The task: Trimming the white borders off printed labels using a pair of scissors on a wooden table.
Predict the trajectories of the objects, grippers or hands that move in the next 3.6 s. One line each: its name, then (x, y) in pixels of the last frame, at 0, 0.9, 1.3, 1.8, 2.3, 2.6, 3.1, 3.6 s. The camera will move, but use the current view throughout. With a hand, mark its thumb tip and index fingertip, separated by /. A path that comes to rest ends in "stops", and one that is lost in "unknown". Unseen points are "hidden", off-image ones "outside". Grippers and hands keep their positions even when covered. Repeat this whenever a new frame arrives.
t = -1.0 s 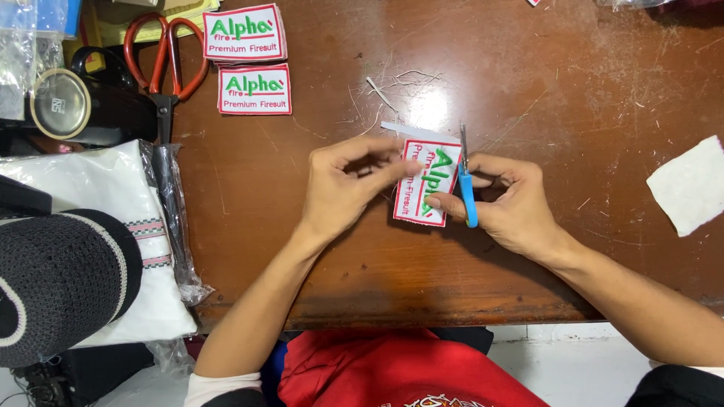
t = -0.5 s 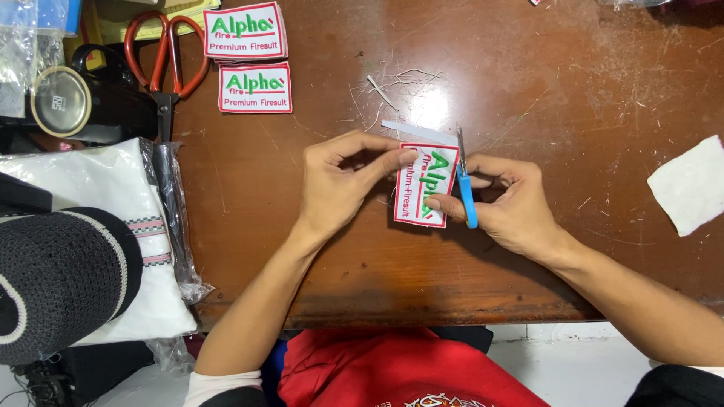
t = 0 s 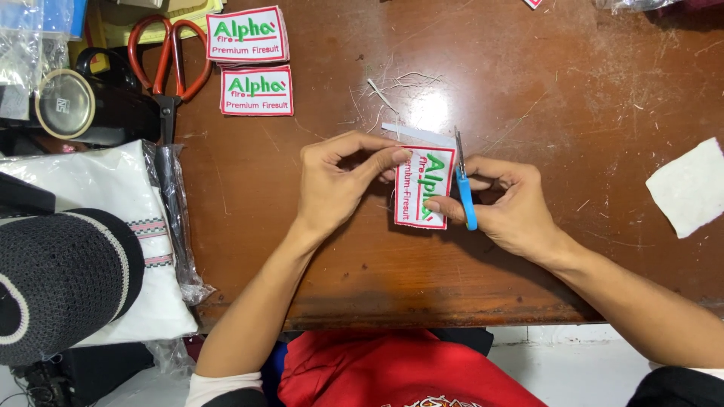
red-bordered Alpha label: (424, 187) (429, 182) (435, 174) (436, 172) (434, 173) (425, 186) (417, 199) (413, 204)
small blue-handled scissors: (464, 183) (470, 178) (476, 173) (478, 172) (476, 173) (464, 181) (453, 188) (450, 192)
left hand: (408, 149)/(403, 144) (410, 179)/(406, 167) (413, 175)/(406, 142) (389, 135)/(391, 121) (359, 116)/(383, 117) (382, 130)/(382, 128) (387, 136)/(387, 137) (384, 133)/(395, 133)
right hand: (426, 201)/(435, 184) (433, 198)/(444, 181) (435, 195)/(446, 178) (437, 192)/(447, 172) (436, 194)/(446, 175) (426, 201)/(436, 183) (424, 214)/(434, 199) (423, 221)/(434, 207)

